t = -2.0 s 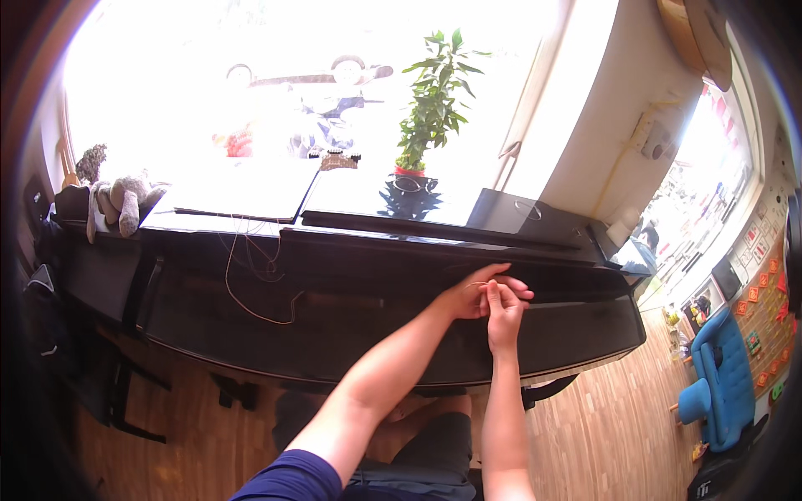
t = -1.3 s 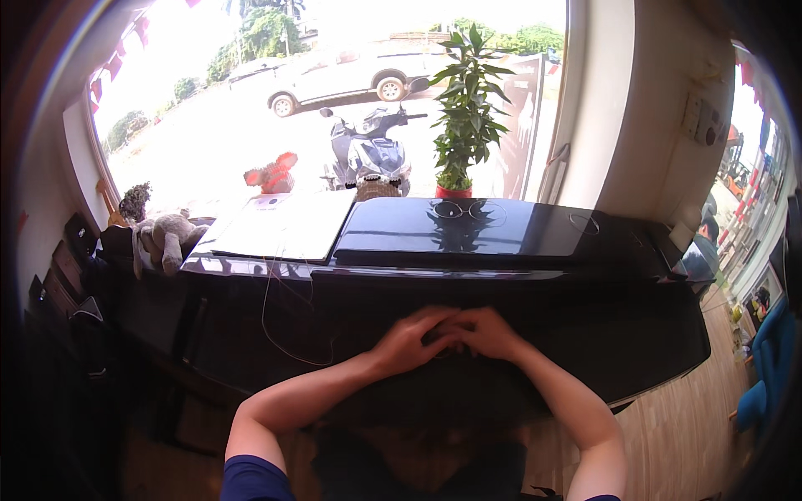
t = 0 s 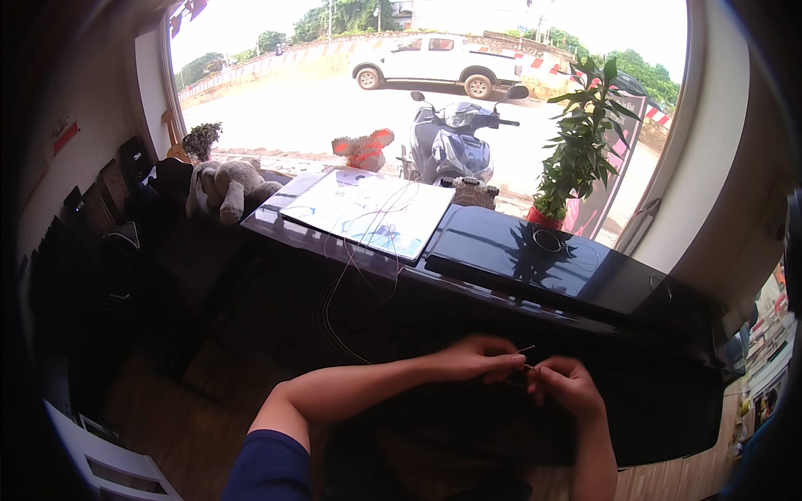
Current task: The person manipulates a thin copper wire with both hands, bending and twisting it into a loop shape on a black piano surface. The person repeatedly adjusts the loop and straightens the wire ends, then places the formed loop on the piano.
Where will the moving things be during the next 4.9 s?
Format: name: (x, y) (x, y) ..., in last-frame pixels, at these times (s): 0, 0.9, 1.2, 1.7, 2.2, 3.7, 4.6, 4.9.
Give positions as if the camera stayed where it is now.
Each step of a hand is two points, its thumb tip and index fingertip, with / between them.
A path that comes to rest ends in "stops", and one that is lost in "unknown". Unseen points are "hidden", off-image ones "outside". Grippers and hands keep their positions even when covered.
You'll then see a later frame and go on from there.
thin copper wire (guitar string): (525, 364) (523, 364) (526, 383) (508, 385) (514, 376) (520, 378) (522, 371) (504, 385)
left hand: (518, 358)/(517, 370) (513, 350)/(519, 367) (515, 354)/(525, 351) (519, 367)/(518, 371) (516, 362)/(520, 364) (518, 357)/(514, 370) (521, 362)/(521, 374) (518, 357)/(521, 363)
right hand: (542, 373)/(529, 375) (532, 374)/(522, 371) (543, 366)/(533, 367) (525, 374)/(520, 373) (530, 365)/(527, 364) (545, 359)/(525, 370) (529, 380)/(524, 382) (526, 379)/(522, 383)

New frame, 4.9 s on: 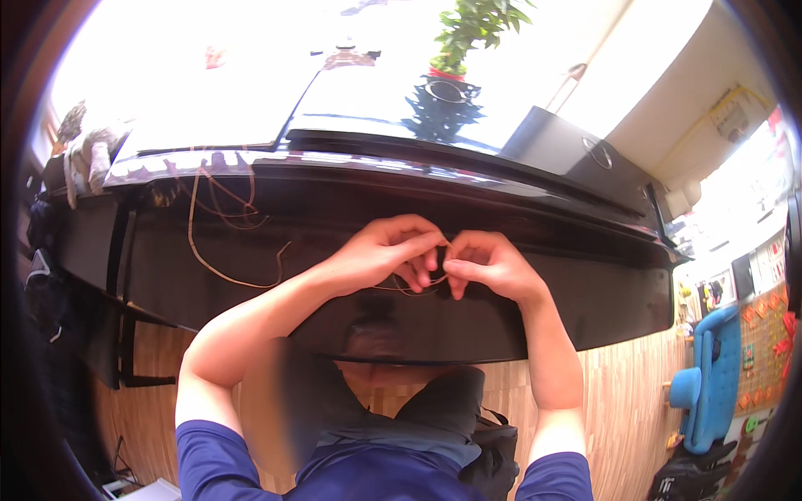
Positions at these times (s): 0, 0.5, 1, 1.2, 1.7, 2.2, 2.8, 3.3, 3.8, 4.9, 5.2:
thin copper wire (guitar string): (426, 274) (457, 249) (468, 249) (466, 250) (458, 249) (464, 247) (437, 267) (442, 262) (447, 258) (440, 275) (443, 286)
left hand: (436, 238)/(441, 244) (437, 248)/(440, 245) (427, 235)/(446, 241) (426, 231)/(443, 249) (425, 256)/(433, 253) (425, 242)/(430, 243) (438, 253)/(431, 251) (442, 264)/(427, 270) (438, 260)/(427, 265) (437, 258)/(429, 261) (439, 268)/(432, 272)
right hand: (451, 263)/(448, 268) (478, 228)/(462, 236) (496, 222)/(478, 237) (496, 224)/(484, 238) (485, 230)/(482, 243) (494, 238)/(478, 237) (459, 266)/(446, 263) (471, 236)/(463, 237) (498, 236)/(504, 255) (469, 269)/(458, 233) (448, 280)/(446, 258)

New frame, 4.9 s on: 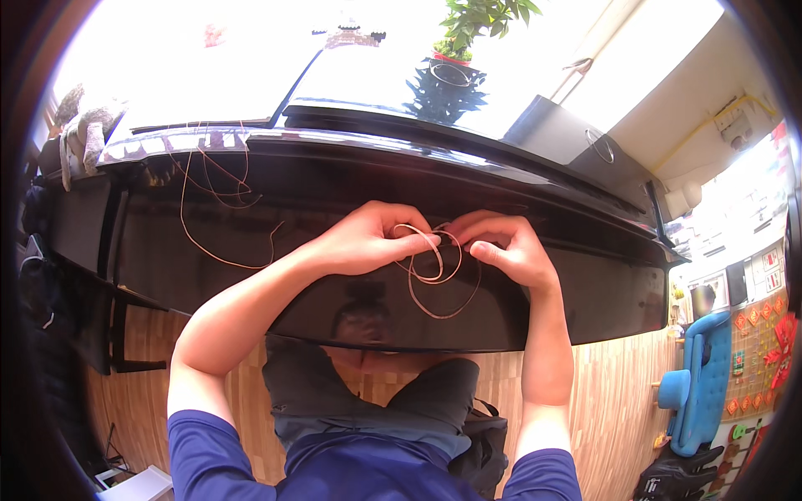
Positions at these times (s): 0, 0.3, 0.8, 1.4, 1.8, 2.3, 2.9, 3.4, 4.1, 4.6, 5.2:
thin copper wire (guitar string): (436, 261) (439, 271) (444, 237) (427, 254) (434, 242) (423, 250) (429, 258) (460, 274) (427, 264) (425, 272) (425, 276)
left hand: (434, 243)/(425, 245) (436, 253)/(427, 257) (431, 237)/(433, 239) (438, 246)/(432, 247) (418, 212)/(419, 227) (432, 221)/(428, 244) (440, 243)/(436, 249) (422, 285)/(440, 267) (422, 198)/(423, 223) (430, 221)/(430, 226) (433, 234)/(429, 221)
right hand: (466, 255)/(456, 218) (444, 265)/(442, 243) (469, 221)/(462, 224) (442, 237)/(438, 235) (472, 220)/(472, 238) (473, 220)/(450, 208) (462, 234)/(448, 213) (474, 223)/(461, 233) (469, 217)/(457, 235) (455, 236)/(440, 251) (462, 219)/(453, 230)

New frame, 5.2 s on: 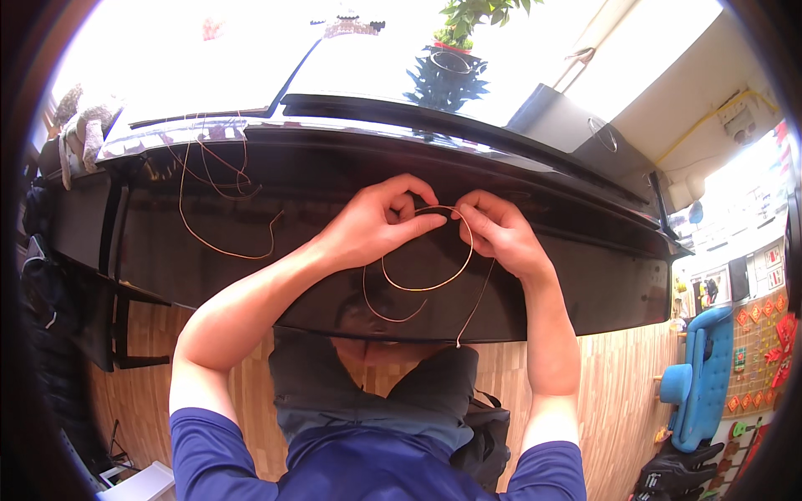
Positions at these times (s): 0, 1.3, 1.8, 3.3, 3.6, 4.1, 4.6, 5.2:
thin copper wire (guitar string): (427, 266) (440, 264) (452, 250) (446, 244) (451, 241) (495, 246) (466, 271) (439, 262)
left hand: (435, 222)/(431, 209) (432, 213)/(428, 216) (422, 257)/(438, 251) (433, 229)/(431, 224) (423, 217)/(437, 208) (450, 235)/(436, 266) (442, 255)/(449, 259) (452, 254)/(461, 253)
right hand: (464, 207)/(455, 219) (476, 201)/(468, 218) (494, 192)/(484, 214) (480, 199)/(476, 240) (488, 201)/(478, 243) (540, 181)/(505, 231) (460, 199)/(456, 232) (453, 193)/(446, 215)

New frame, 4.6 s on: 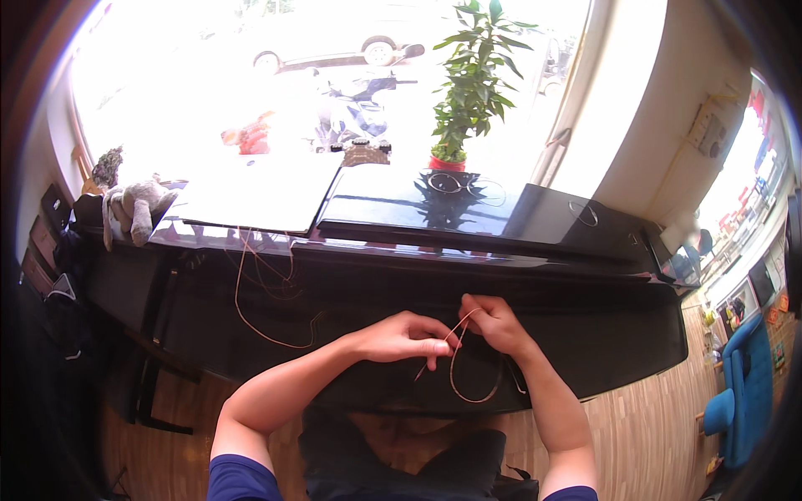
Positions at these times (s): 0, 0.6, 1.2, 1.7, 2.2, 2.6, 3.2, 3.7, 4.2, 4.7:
thin copper wire (guitar string): (472, 354) (450, 349) (478, 325) (510, 355) (437, 364) (445, 362) (437, 406) (401, 439) (437, 423) (430, 444)
left hand: (448, 343)/(458, 346) (459, 342)/(468, 340) (430, 304)/(444, 305) (446, 319)/(451, 316) (449, 328)/(440, 349) (438, 305)/(433, 346) (394, 311)/(375, 356) (361, 465)/(351, 469) (381, 448)/(381, 444) (436, 460)/(439, 427)
right hand: (463, 297)/(463, 324) (457, 292)/(455, 311) (537, 344)/(519, 341) (559, 374)/(542, 384) (602, 417)/(584, 424) (589, 426)/(576, 432) (602, 467)/(589, 469) (482, 445)/(482, 427) (454, 440)/(447, 441) (445, 474)/(433, 474)

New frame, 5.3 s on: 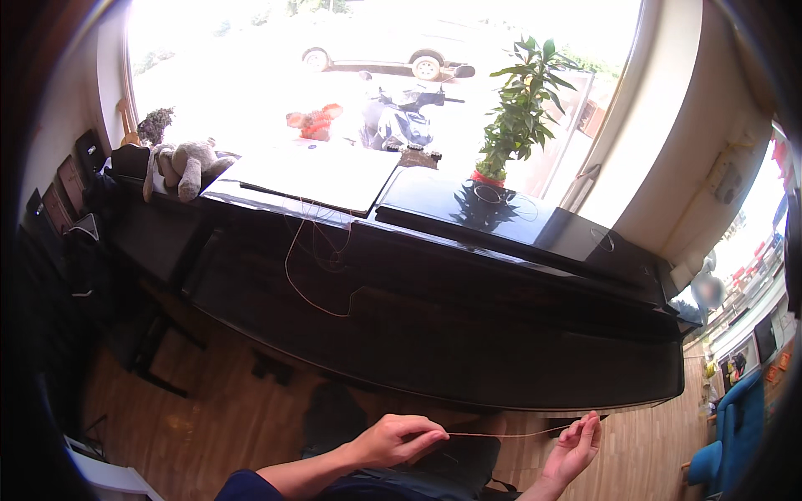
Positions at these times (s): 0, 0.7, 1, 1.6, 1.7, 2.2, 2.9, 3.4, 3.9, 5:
thin copper wire (guitar string): (501, 436) (439, 422) (401, 397) (306, 242) (300, 233) (300, 220) (325, 221) (297, 240) (280, 254) (280, 254)
left hand: (439, 439)/(446, 436) (394, 406)/(398, 406) (303, 375)/(304, 379) (206, 336)/(220, 329) (215, 340)/(227, 326) (265, 327)/(266, 301) (287, 249)/(280, 239) (288, 249)/(272, 260) (495, 362)/(492, 352) (536, 355)/(516, 354)
right hand: (591, 419)/(582, 413) (504, 441)/(500, 438) (534, 406)/(531, 408) (498, 150)/(502, 147) (467, 106)/(471, 104) (388, 84)/(393, 80) (402, 150)/(398, 133) (421, 198)/(419, 184) (415, 198)/(418, 194) (648, 272)/(650, 275)

